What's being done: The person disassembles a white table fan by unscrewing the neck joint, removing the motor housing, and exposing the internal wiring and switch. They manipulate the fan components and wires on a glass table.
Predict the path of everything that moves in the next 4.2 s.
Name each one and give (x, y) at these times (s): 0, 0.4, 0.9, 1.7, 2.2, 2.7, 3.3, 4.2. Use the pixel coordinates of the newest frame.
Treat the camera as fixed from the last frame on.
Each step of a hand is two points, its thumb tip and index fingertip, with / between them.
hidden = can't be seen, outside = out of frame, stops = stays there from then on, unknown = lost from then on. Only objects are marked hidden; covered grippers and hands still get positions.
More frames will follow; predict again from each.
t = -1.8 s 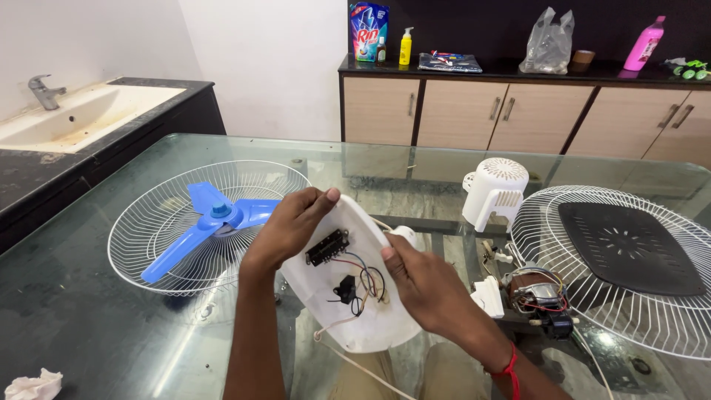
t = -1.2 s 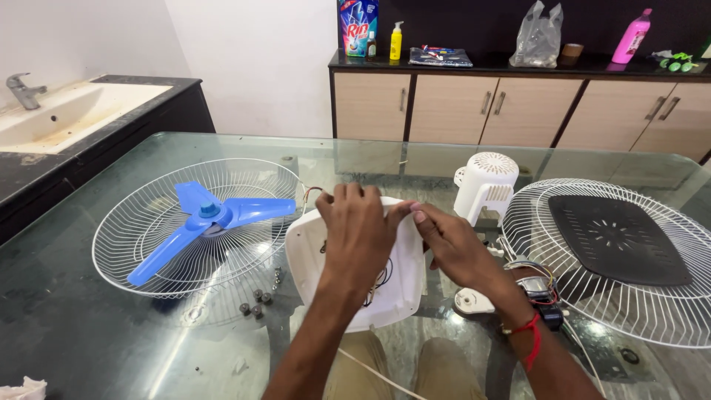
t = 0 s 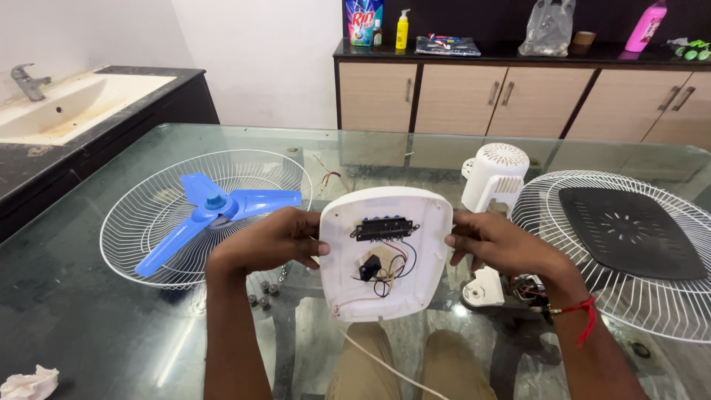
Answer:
white fan base with switch and wiring: (384, 253) (383, 233) (383, 229) (384, 212) (379, 198) (377, 197) (373, 188) (374, 188)
white power cord: (389, 368) (389, 368) (389, 368) (389, 368) (418, 362) (419, 352) (432, 355) (433, 358)
left hand: (330, 249)/(343, 237) (331, 224)/(333, 223) (338, 243)/(344, 234) (333, 217)/(339, 207) (329, 206)/(339, 199) (326, 206)/(336, 198) (322, 197)/(332, 196) (321, 196)/(332, 194)
right hand: (446, 237)/(439, 233) (441, 217)/(436, 204) (429, 248)/(450, 245) (381, 296)/(371, 265) (379, 303)/(379, 273) (388, 272)/(401, 235) (399, 266)/(400, 255) (406, 264)/(405, 249)

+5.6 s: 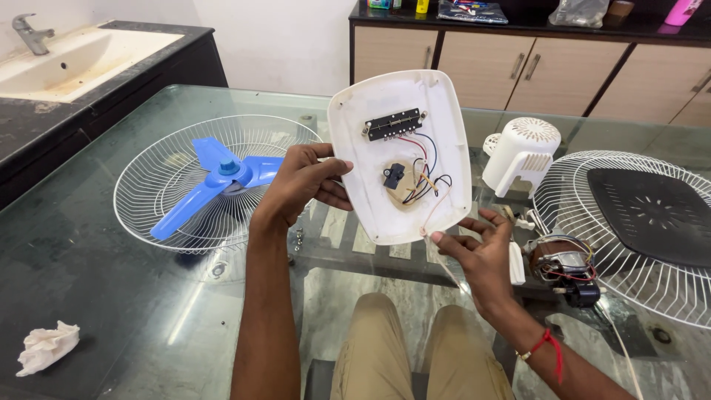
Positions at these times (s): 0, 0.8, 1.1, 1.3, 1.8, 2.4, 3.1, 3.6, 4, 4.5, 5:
white fan base with switch and wiring: (400, 156) (402, 161) (402, 162) (398, 163) (398, 153) (398, 155) (403, 163) (408, 176) (409, 178) (404, 173) (400, 181)
white power cord: (458, 287) (479, 325) (479, 324) (474, 325) (487, 326) (481, 324) (471, 331) (471, 331) (471, 331) (477, 333) (483, 334)
left hand: (346, 164)/(357, 160) (344, 166)/(354, 166) (345, 167)/(357, 164) (340, 167)/(352, 164) (340, 160)/(349, 164) (340, 159)/(349, 160) (344, 168)/(355, 165) (353, 176)/(359, 167) (353, 175)/(357, 167) (350, 174)/(357, 165) (351, 186)/(357, 178)
right hand: (439, 239)/(481, 210) (417, 240)/(433, 200) (419, 239)/(436, 199) (419, 244)/(436, 198) (427, 249)/(463, 188) (430, 247)/(426, 233) (466, 205)/(492, 166) (454, 204)/(478, 162) (420, 268)/(488, 182) (415, 257)/(437, 197) (409, 253)/(449, 187)

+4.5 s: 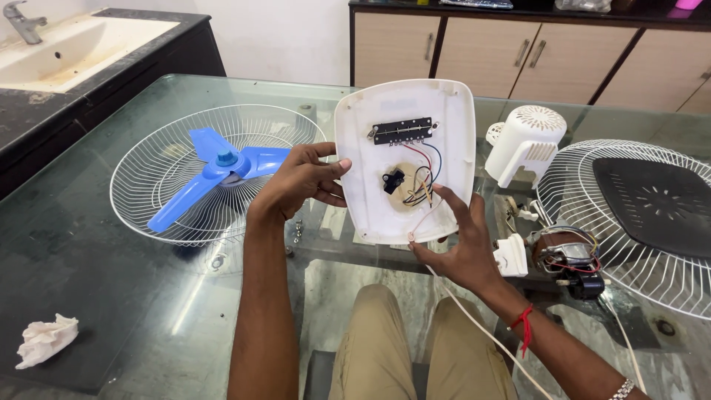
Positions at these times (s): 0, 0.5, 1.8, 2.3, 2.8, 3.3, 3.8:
white fan base with switch and wiring: (404, 161) (400, 169) (418, 181) stops
left hand: (349, 163)/(356, 154) (350, 175)/(357, 167) (357, 174)/(352, 155) (357, 135)/(352, 137) (392, 145)/(374, 145) (434, 175)/(425, 160) (434, 176)/(426, 162)
right hand: (415, 247)/(438, 186) (409, 243)/(450, 176) (450, 208)/(516, 154) (588, 161)/(597, 151) (658, 187)/(684, 184) (638, 220)/outside (633, 222)/outside

